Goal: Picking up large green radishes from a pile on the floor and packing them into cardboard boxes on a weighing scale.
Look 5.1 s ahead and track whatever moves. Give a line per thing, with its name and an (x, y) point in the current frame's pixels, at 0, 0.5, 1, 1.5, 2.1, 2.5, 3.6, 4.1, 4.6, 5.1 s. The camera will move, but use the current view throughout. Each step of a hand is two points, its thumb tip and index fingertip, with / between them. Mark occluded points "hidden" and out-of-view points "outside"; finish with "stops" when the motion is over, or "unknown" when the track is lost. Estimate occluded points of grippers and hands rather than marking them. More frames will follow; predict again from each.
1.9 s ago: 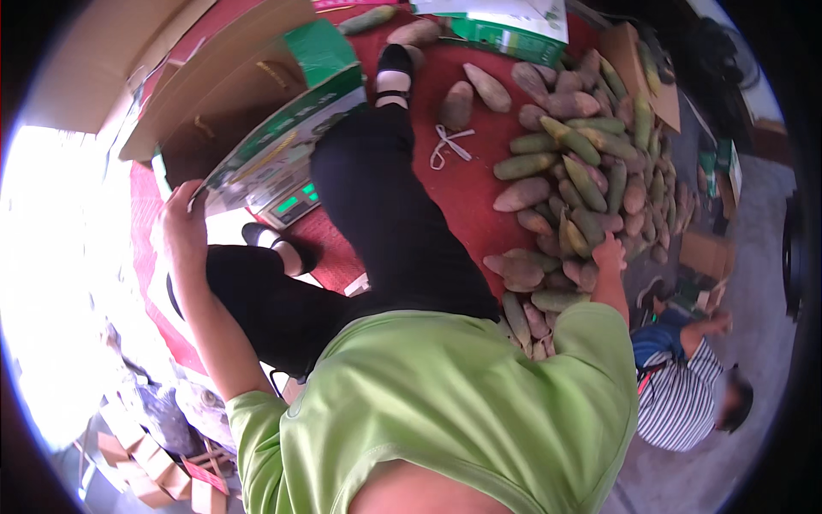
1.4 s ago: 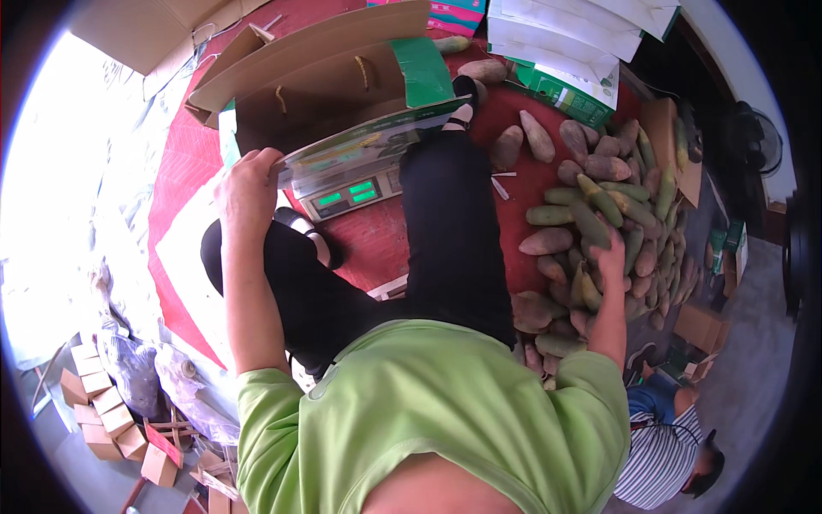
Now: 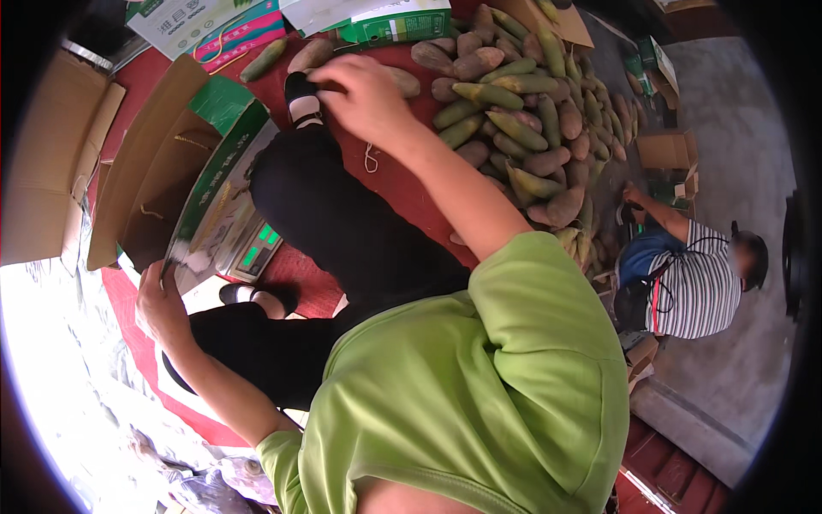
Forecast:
green and white cardboard radish box: (186, 180) (186, 175) (185, 182) (177, 193) (172, 200) (171, 198) (184, 181) (189, 171) (183, 171) (176, 192)
long green radish: (534, 184) (534, 184) (510, 173) (513, 173) (178, 66) (178, 178) hidden hidden hidden (199, 190)
brownish radish: hidden hidden hidden hidden hidden hidden (476, 163) (474, 157) (472, 158) (416, 82)
left hand: (166, 268)/(162, 263) (166, 267)/(161, 264) (169, 271)/(169, 264) (177, 267)/(179, 263) (184, 271)/(186, 264) (182, 270)/(184, 266) (164, 263)/(161, 263) (167, 262)/(162, 264) (176, 262)/(171, 264) (187, 270)/(183, 273)
right hand: (326, 99)/(319, 82) (515, 195)/(519, 166) (522, 177)/(520, 173) (533, 152)/(535, 135) outside (186, 168)/(170, 150) (448, 202)/(445, 192) (477, 174)/(491, 151) (466, 181)/(484, 160) (410, 109)/(417, 78)

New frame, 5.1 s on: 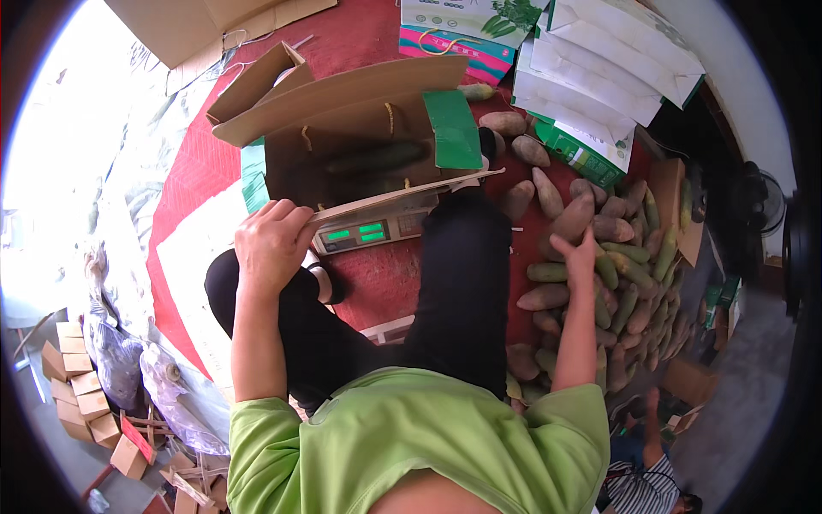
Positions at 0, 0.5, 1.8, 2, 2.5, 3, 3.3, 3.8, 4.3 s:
green and white cardboard radish box: (360, 152) (346, 156) (365, 153) (372, 140) (370, 152) (357, 157) (347, 149) (330, 148) (346, 145)
brownish radish: (572, 221) (407, 98) hidden hidden hidden hidden hidden hidden hidden
plump brownish radish: (583, 350) (583, 350) (583, 350) (583, 350) (577, 337) (609, 226) (490, 109) (322, 151) hidden
left hand: (313, 220)/(307, 220) (317, 220)/(311, 216) (284, 183)/(285, 179) (281, 183)/(284, 179) (313, 202)/(306, 195) (317, 209)/(306, 199) (317, 218)/(310, 204) (316, 245)/(311, 221) (309, 241)/(309, 213)
right hand: (554, 239)/(573, 217) (416, 144)/(415, 73) (558, 339)/(567, 326) (576, 345)/(589, 325) (568, 350)/(589, 327) (610, 239)/(647, 210) (495, 144)/(530, 58) (350, 175)/(327, 127) (311, 183)/(299, 149)

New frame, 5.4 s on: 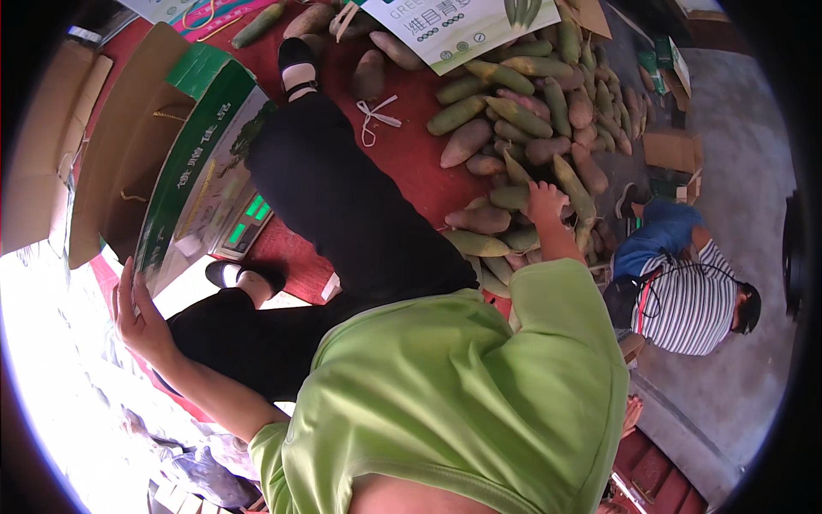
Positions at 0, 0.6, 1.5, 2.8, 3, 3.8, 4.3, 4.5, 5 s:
green and white cardboard radish box: (169, 157) (149, 173) (126, 191) (166, 169) (167, 164) (155, 196) (133, 200) (128, 202) (130, 213)
green radish: (516, 198) (512, 198) (441, 89) hidden hidden hidden hidden hidden hidden
yellow-tipped green radish: hidden hidden hidden (538, 193) (538, 193) (506, 180) outside (131, 39) (120, 194)
left hand: (135, 277)/(130, 258) (148, 270)/(140, 262) (162, 275)/(147, 264) (140, 277)/(133, 258) (136, 276)/(130, 261) (142, 266)/(135, 257) stops
right hand: (535, 201)/(534, 187) (536, 203)/(534, 187) (474, 117)/(478, 86) (472, 186)/(473, 177) (492, 201)/(499, 185) (499, 181)/(508, 174) (363, 38)/outside (195, 39)/outside (169, 138)/(138, 130)

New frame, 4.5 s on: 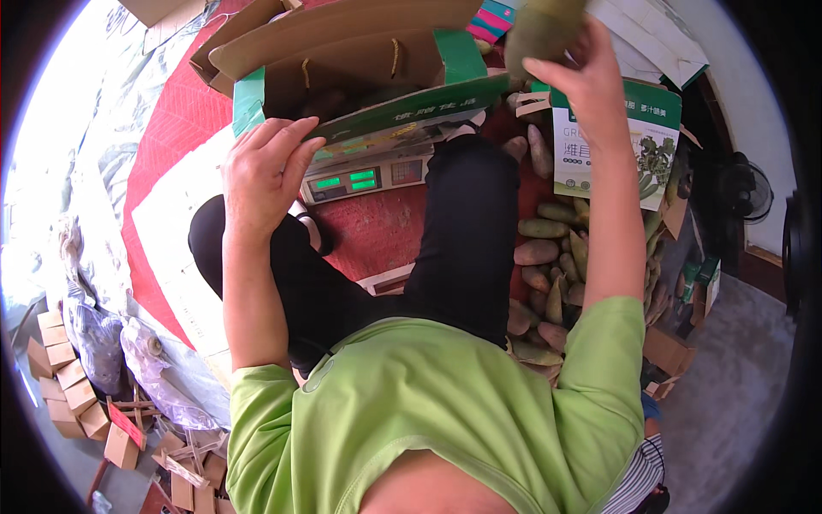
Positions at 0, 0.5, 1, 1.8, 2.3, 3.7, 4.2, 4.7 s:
green and white cardboard radish box: (360, 80) (353, 89) (363, 101) (379, 94) (386, 94) (373, 86) (352, 79) (333, 91)
yellow-tipped green radish: (545, 28) (351, 65) hidden hidden hidden hidden (381, 108) hidden
large brownish radish: (521, 317) (521, 317) (521, 317) (521, 317) (512, 311) (528, 242) (579, 67) (393, 85)
left hand: (317, 141)/(312, 129) (319, 140)/(315, 127) (310, 135)/(306, 121) (271, 118)/(280, 105) (273, 112)/(280, 101) (318, 128)/(311, 120) (329, 157)/(319, 145) (317, 146)/(313, 128)
right hand: (532, 62)/(552, 14) (404, 74)/(387, 40) (548, 129)/(548, 118) (465, 294)/(466, 290) (509, 304)/(516, 296) (509, 254)/(530, 234) (575, 94)/(599, 53) (403, 76)/(382, 43)

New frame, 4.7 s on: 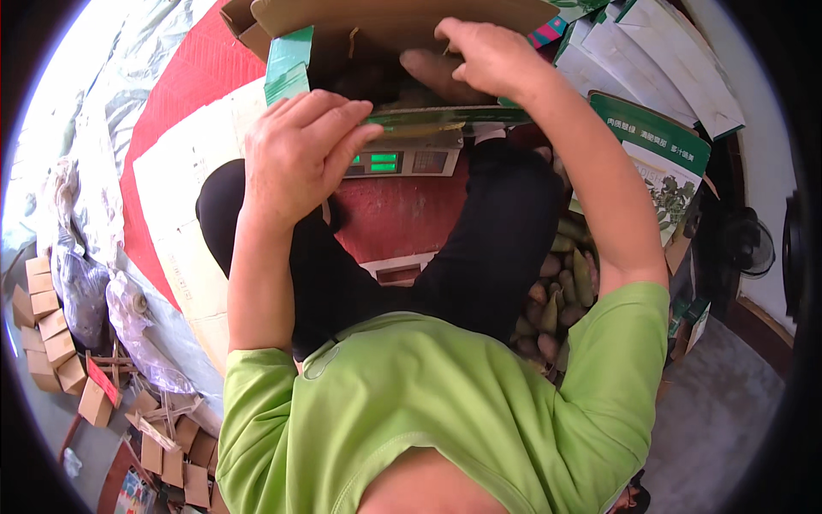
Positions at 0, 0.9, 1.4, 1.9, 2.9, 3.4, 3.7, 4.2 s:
green and white cardboard radish box: (392, 71) (401, 84) (419, 81) (407, 62) (407, 65) (407, 69) (407, 69) (386, 66)
large brownish radish: (443, 75) (419, 76) (419, 76) (419, 76) hidden hidden hidden hidden
left hand: (363, 127)/(362, 107) (349, 104)/(345, 89) (350, 100)/(353, 85) (378, 118)/(374, 96) (386, 136)/(388, 128) (394, 130)/(397, 121) (394, 130)/(395, 124) (333, 124)/(343, 116)
right hand: (456, 68)/(440, 29) (513, 249)/(514, 241) (484, 274)/(483, 275) (540, 202)/(540, 194) (519, 12)/(520, 3) (512, 26)/(516, 20) (514, 28)/(519, 22) (508, 13)/(517, 5)

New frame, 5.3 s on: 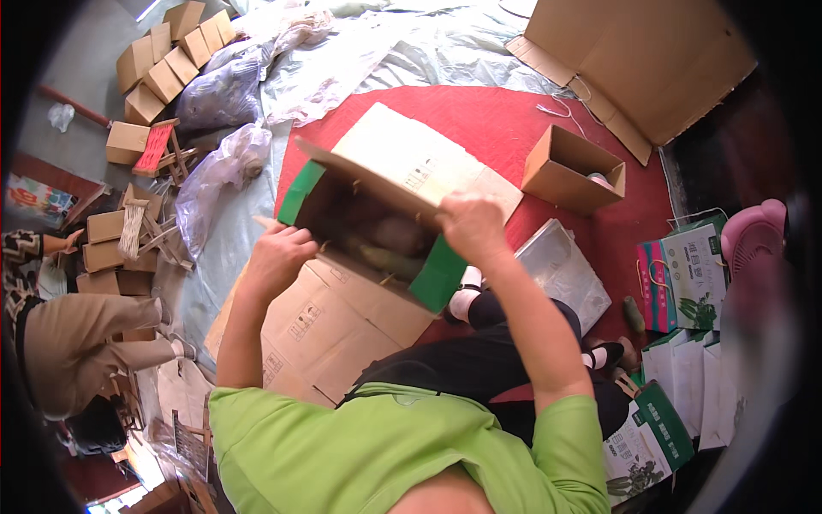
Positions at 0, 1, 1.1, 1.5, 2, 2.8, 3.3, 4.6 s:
green and white cardboard radish box: (372, 231) (317, 284) (317, 284) (314, 290) (305, 297) (313, 290) (272, 279) hidden
left hand: (310, 254)/(307, 256) (481, 287)/(479, 287) (479, 284)/(477, 283) (401, 305)/(395, 295) (374, 331)/(369, 318) (355, 292)/(336, 266) (328, 297)/(320, 294) (564, 350)/(572, 341)
right hand: (442, 219)/(449, 216) (614, 289)/(611, 284) (619, 313)/(616, 307) (618, 324)/(618, 313) (614, 331)/(615, 319) (603, 331)/(606, 317) (587, 325)/(593, 311) (637, 373)/(644, 364)

